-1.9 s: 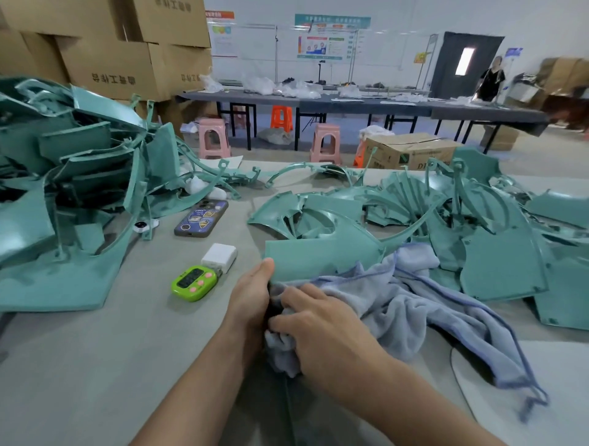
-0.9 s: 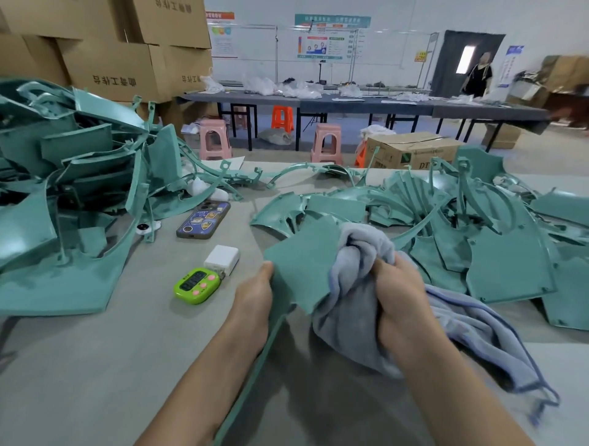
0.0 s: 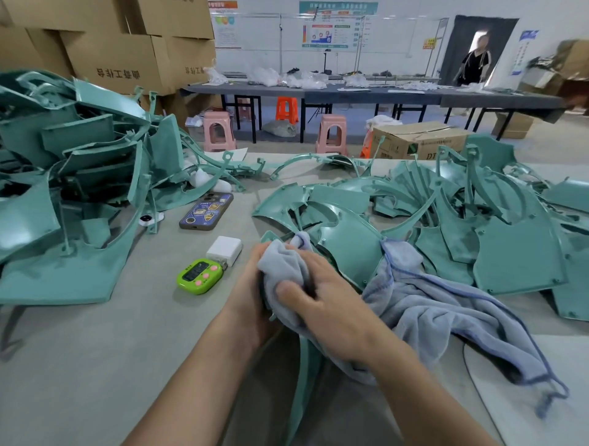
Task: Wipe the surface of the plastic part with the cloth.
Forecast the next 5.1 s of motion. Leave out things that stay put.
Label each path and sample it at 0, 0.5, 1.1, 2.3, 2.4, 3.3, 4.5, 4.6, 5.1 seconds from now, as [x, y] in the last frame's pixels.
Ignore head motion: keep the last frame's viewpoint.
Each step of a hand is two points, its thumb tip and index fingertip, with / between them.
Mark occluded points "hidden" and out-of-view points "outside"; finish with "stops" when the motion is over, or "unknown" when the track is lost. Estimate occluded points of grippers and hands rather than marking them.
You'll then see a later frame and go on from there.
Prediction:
light blue-grey cloth: [396, 303] [393, 303] [391, 287] [403, 334] stops
teal plastic part with curved arm: [299, 340] [303, 351] [285, 286] [306, 285] [303, 286] [289, 257] [259, 265] [254, 257] [345, 273]
left hand: [267, 250]/[296, 263] [278, 234]/[301, 270] [248, 240]/[272, 241] [279, 261]/[291, 266] [269, 255]/[287, 262] [248, 256]/[250, 245] [214, 225]/[221, 269] [213, 223]/[228, 250] [302, 264]/[340, 220]
right hand: [280, 288]/[273, 261] [295, 303]/[296, 301] [406, 240]/[414, 259] [330, 269]/[323, 290] [327, 274]/[320, 287] [341, 264]/[341, 282] [325, 259]/[346, 278] [352, 244]/[374, 263] [527, 344]/[542, 389]

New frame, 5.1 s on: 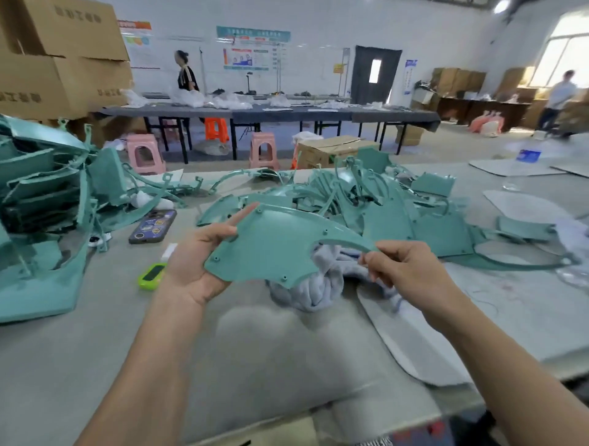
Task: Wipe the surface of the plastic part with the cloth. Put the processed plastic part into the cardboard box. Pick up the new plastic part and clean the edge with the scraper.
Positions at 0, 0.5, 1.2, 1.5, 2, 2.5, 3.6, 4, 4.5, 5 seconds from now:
teal plastic part with curved arm: [271, 244] outside outside outside hidden hidden hidden hidden hidden hidden
teal plastic part with curved arm: [273, 222] [273, 222] [273, 222] [273, 222] [273, 222] [273, 222] [318, 196] [331, 203] [281, 207] [276, 228]
left hand: [240, 234]/[261, 207] outside outside outside [403, 234]/[420, 233] [238, 229]/[236, 215] [253, 243]/[239, 228] [263, 245]/[249, 226] [202, 220]/[190, 213] [229, 258]/[238, 256]
right hand: [365, 257]/[372, 277] outside outside outside [428, 252]/[426, 244] [302, 208]/[295, 205] [338, 193]/[328, 191] [349, 196]/[341, 200] [299, 206]/[293, 198] [300, 227]/[297, 223]

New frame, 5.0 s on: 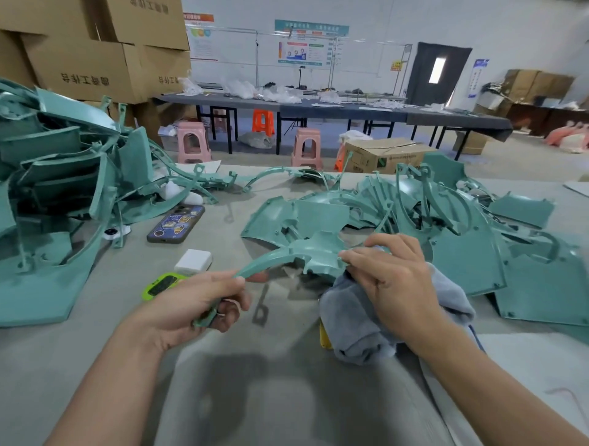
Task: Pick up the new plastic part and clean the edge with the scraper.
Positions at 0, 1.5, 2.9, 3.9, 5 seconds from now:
teal plastic part with curved arm: [315, 255] [295, 243] [313, 245] [310, 258] [325, 259]
yellow-handled scraper knife: [324, 337] [335, 320] [314, 271] [338, 250] [340, 257]
left hand: [249, 288]/[261, 283] [249, 273]/[242, 293] [266, 278]/[258, 275] [267, 278]/[258, 275] [272, 283]/[261, 278]
right hand: [349, 258]/[345, 252] [344, 327]/[355, 334] [328, 276]/[331, 289] [345, 258]/[345, 272] [354, 260]/[356, 276]

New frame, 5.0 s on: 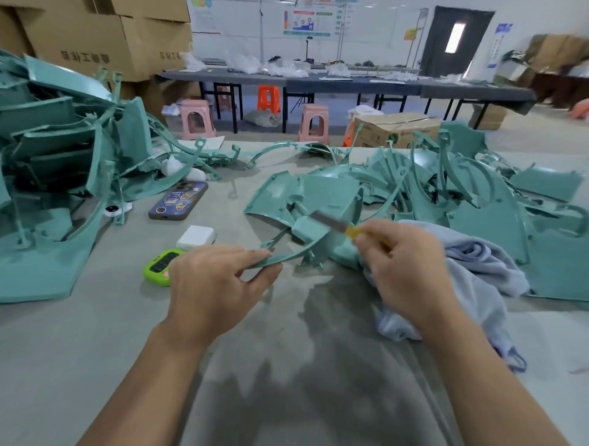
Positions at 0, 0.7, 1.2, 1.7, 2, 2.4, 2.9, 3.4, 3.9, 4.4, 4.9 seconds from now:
teal plastic part with curved arm: [333, 232] [335, 229] [325, 233] [329, 228] [329, 227] [326, 227] [327, 233] [272, 228] [237, 229] [280, 243] [276, 228]
yellow-handled scraper knife: [350, 231] [312, 254] [362, 234] [330, 244] [377, 213] [377, 222] [380, 221] [357, 239] [317, 273] [380, 225] [316, 241]
left hand: [276, 258]/[264, 254] [276, 259]/[265, 255] [275, 255]/[264, 252] [273, 254]/[264, 253] [272, 256]/[263, 254] [266, 250]/[251, 264] [283, 277]/[300, 290] [253, 240]/[267, 261] [253, 242]/[258, 244] [258, 243]/[259, 244] [254, 231]/[250, 226]
right hand: [365, 234]/[367, 251] [320, 260]/[329, 274] [372, 236]/[374, 255] [339, 247]/[344, 264] [385, 219]/[385, 237] [373, 229]/[364, 242] [370, 226]/[362, 228] [350, 251]/[333, 250] [317, 278]/[308, 291] [372, 234]/[365, 239] [322, 245]/[318, 254]

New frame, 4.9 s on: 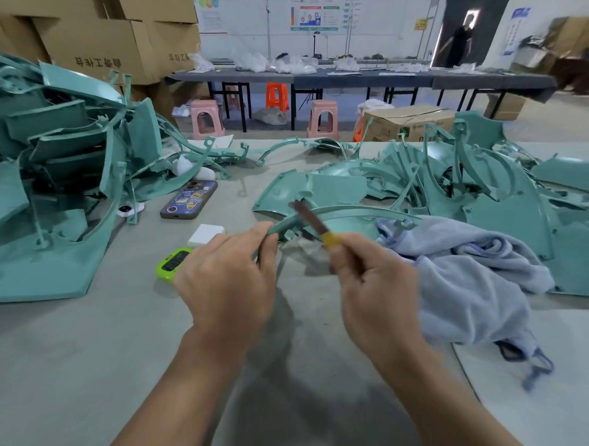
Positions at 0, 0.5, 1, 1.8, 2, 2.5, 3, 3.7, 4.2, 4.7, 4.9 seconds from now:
teal plastic part with curved arm: [287, 226] [296, 230] [286, 226] [244, 220] [228, 229] [205, 228] [285, 317] [268, 340] [267, 346] [268, 347] [273, 346]
yellow-handled scraper knife: [329, 238] [322, 240] [385, 234] [400, 225] [396, 226] [373, 238] [370, 233] [357, 247] [332, 277] [340, 269] [369, 246]
left hand: [265, 229]/[261, 224] [273, 237]/[270, 230] [259, 234]/[255, 234] [222, 205]/[224, 199] [188, 201]/[194, 198] [156, 218]/[163, 229] [276, 276]/[285, 288] [276, 287]/[272, 301] [277, 294]/[270, 304] [279, 294]/[275, 303] [279, 287]/[278, 298]
right hand: [334, 242]/[331, 252] [330, 247]/[329, 265] [394, 237]/[389, 262] [401, 237]/[386, 253] [397, 238]/[381, 250] [376, 247]/[365, 264] [374, 240]/[370, 254] [364, 251]/[362, 250] [338, 280]/[343, 290] [347, 271]/[349, 283] [378, 249]/[380, 271]

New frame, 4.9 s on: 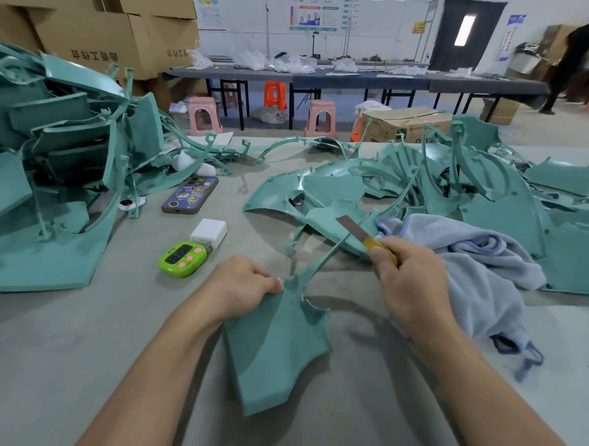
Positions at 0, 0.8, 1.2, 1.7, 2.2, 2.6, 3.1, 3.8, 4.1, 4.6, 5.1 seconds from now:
teal plastic part with curved arm: [274, 338] [270, 331] [268, 331] [266, 332] [265, 333] [263, 325] [254, 313] [252, 308] [265, 292] [276, 282] [275, 284]
yellow-handled scraper knife: [369, 242] [331, 280] [330, 291] [334, 295] [327, 293] [339, 278] [327, 300] [320, 300] [323, 283] [322, 285] [329, 289]
left hand: [280, 282]/[279, 292] [280, 273]/[277, 281] [276, 274]/[263, 286] [276, 277]/[269, 287] [278, 278]/[267, 288] [269, 273]/[266, 281] [251, 261]/[241, 273] [260, 264]/[244, 273] [259, 256]/[268, 264] [263, 245]/[267, 260] [262, 248]/[269, 260]
right hand: [377, 245]/[379, 266] [338, 283]/[327, 278] [334, 291]/[322, 289] [340, 294]/[327, 289] [333, 293]/[320, 289] [344, 284]/[335, 280] [335, 299]/[323, 295] [328, 300]/[315, 300] [328, 288]/[318, 283] [326, 291]/[315, 289] [333, 299]/[323, 301]

